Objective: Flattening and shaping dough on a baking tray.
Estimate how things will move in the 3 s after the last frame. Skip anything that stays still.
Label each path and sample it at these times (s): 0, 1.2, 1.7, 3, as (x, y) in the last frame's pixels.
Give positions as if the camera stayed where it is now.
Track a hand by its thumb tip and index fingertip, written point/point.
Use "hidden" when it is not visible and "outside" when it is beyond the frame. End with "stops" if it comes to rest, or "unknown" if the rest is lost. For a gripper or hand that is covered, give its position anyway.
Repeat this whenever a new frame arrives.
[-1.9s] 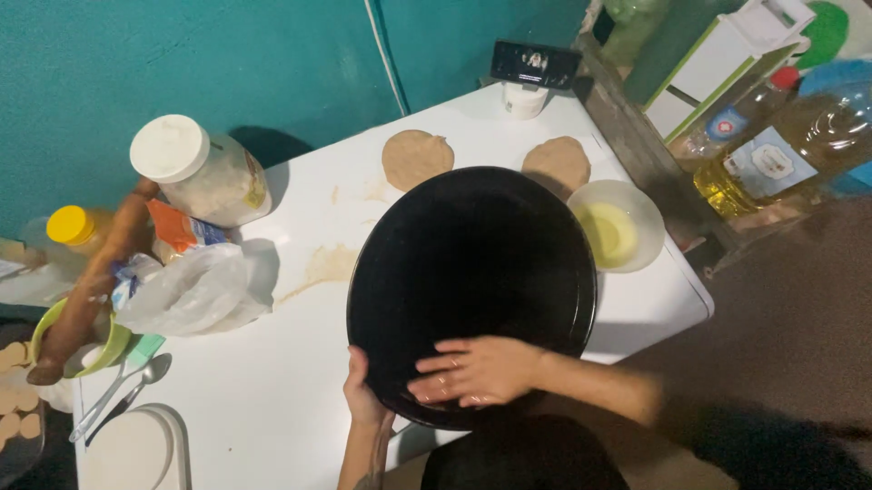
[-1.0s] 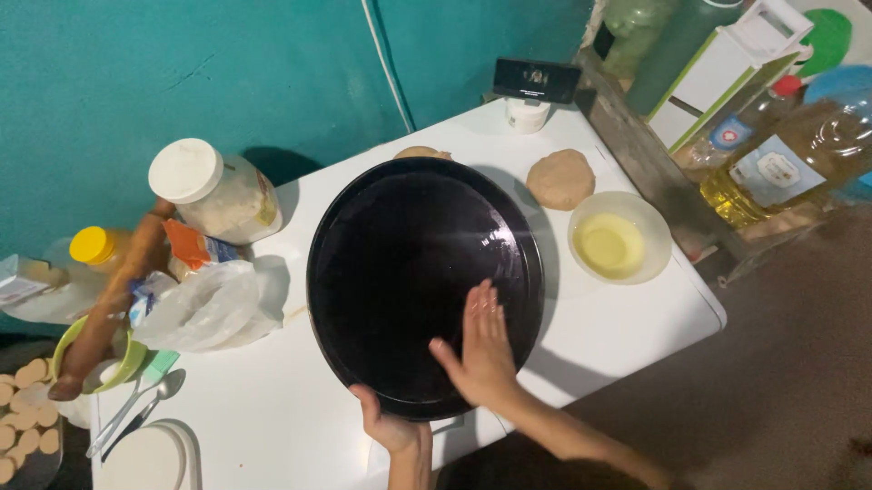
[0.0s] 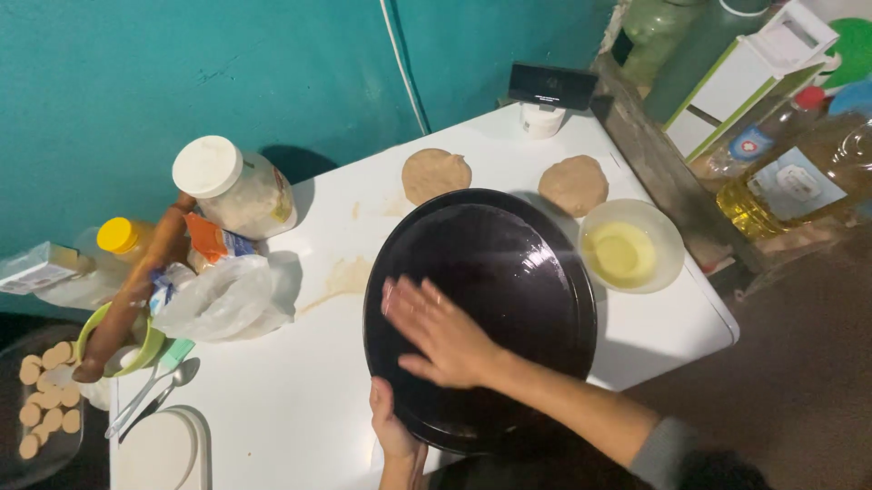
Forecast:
round black baking tray: (480, 321) (470, 359) (473, 353) (423, 344)
left hand: (373, 380)/(394, 354) (346, 380)/(375, 359) (350, 385)/(379, 361) (326, 416)/(353, 386)
right hand: (405, 369)/(399, 313) (415, 356)/(406, 298) (418, 342)/(393, 296) (449, 364)/(460, 373)

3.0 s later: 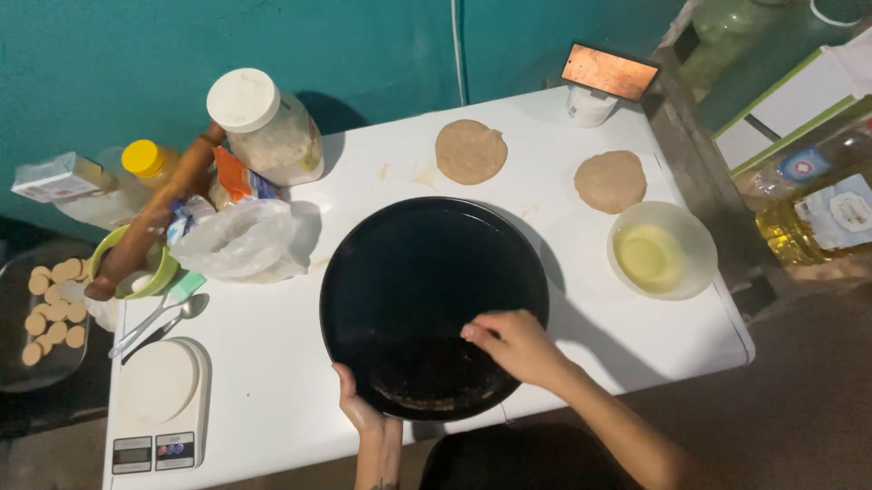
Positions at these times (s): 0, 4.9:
round black baking tray: (435, 309) (173, 374)
right hand: (462, 332)/(471, 342) (588, 161)/(607, 145)

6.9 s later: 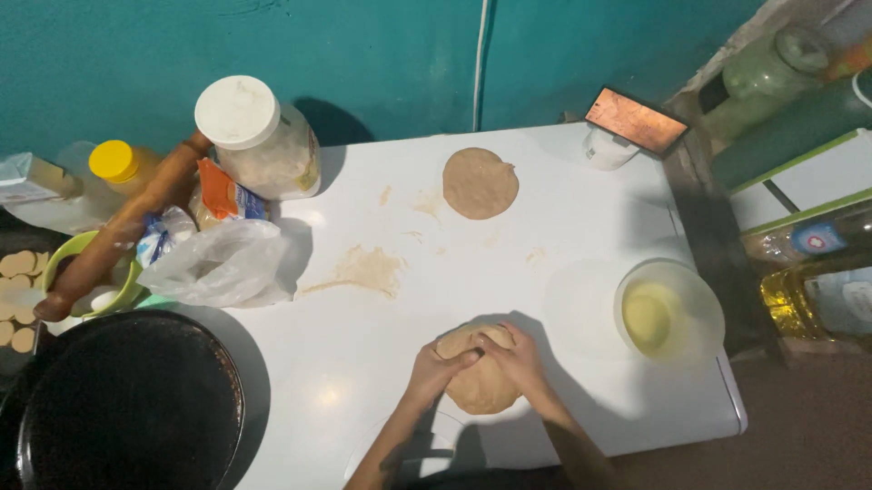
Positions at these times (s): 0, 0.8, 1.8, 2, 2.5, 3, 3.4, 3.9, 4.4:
light brown dough round: (480, 369) (471, 350) (480, 355) (478, 343) (478, 343) (474, 361) (494, 366) (510, 337) (504, 346)
left hand: (478, 359)/(472, 339) (490, 380)/(471, 344) (471, 360)/(454, 324) (424, 358)/(416, 333) (455, 323)/(434, 312) (474, 357)/(470, 325) (480, 348)/(485, 331) (478, 328)/(458, 290) (503, 315)/(496, 300)
right hand: (482, 339)/(492, 327) (479, 369)/(478, 336) (454, 375)/(464, 328) (450, 388)/(447, 342) (488, 324)/(503, 307) (486, 340)/(492, 321) (502, 332)/(501, 338) (513, 309)/(535, 295) (510, 314)/(520, 300)

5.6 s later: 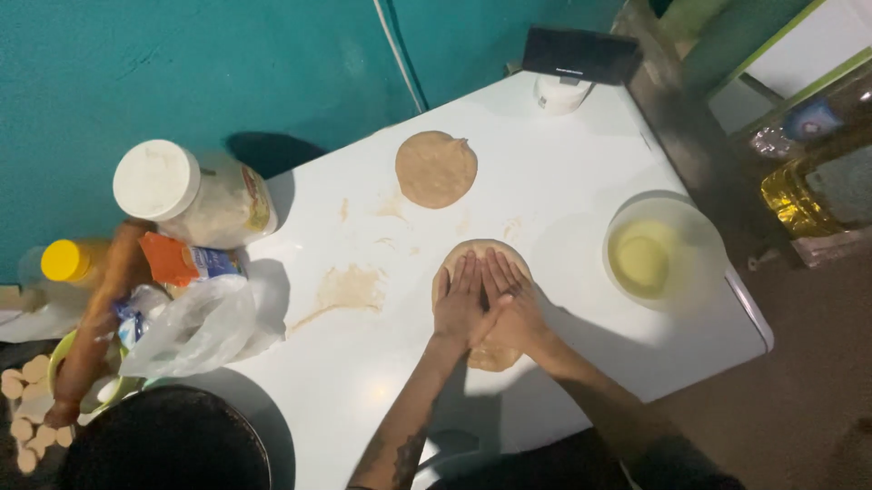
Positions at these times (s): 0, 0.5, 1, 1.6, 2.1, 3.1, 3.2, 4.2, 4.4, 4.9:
left hand: (512, 310)/(476, 266) (515, 350)/(479, 307) (524, 385)/(484, 334) (509, 351)/(481, 312) (508, 317)/(476, 269) (366, 348)/(382, 320) (366, 350)/(384, 321) (401, 331)/(396, 302) (421, 331)/(415, 305) (390, 366)/(389, 348)
right hand: (472, 317)/(484, 260) (469, 343)/(486, 292) (483, 387)/(493, 337) (481, 361)/(496, 313) (479, 314)/(484, 272) (411, 330)/(447, 275) (410, 338)/(444, 279) (419, 304)/(440, 259) (463, 306)/(494, 258) (497, 311)/(512, 270)

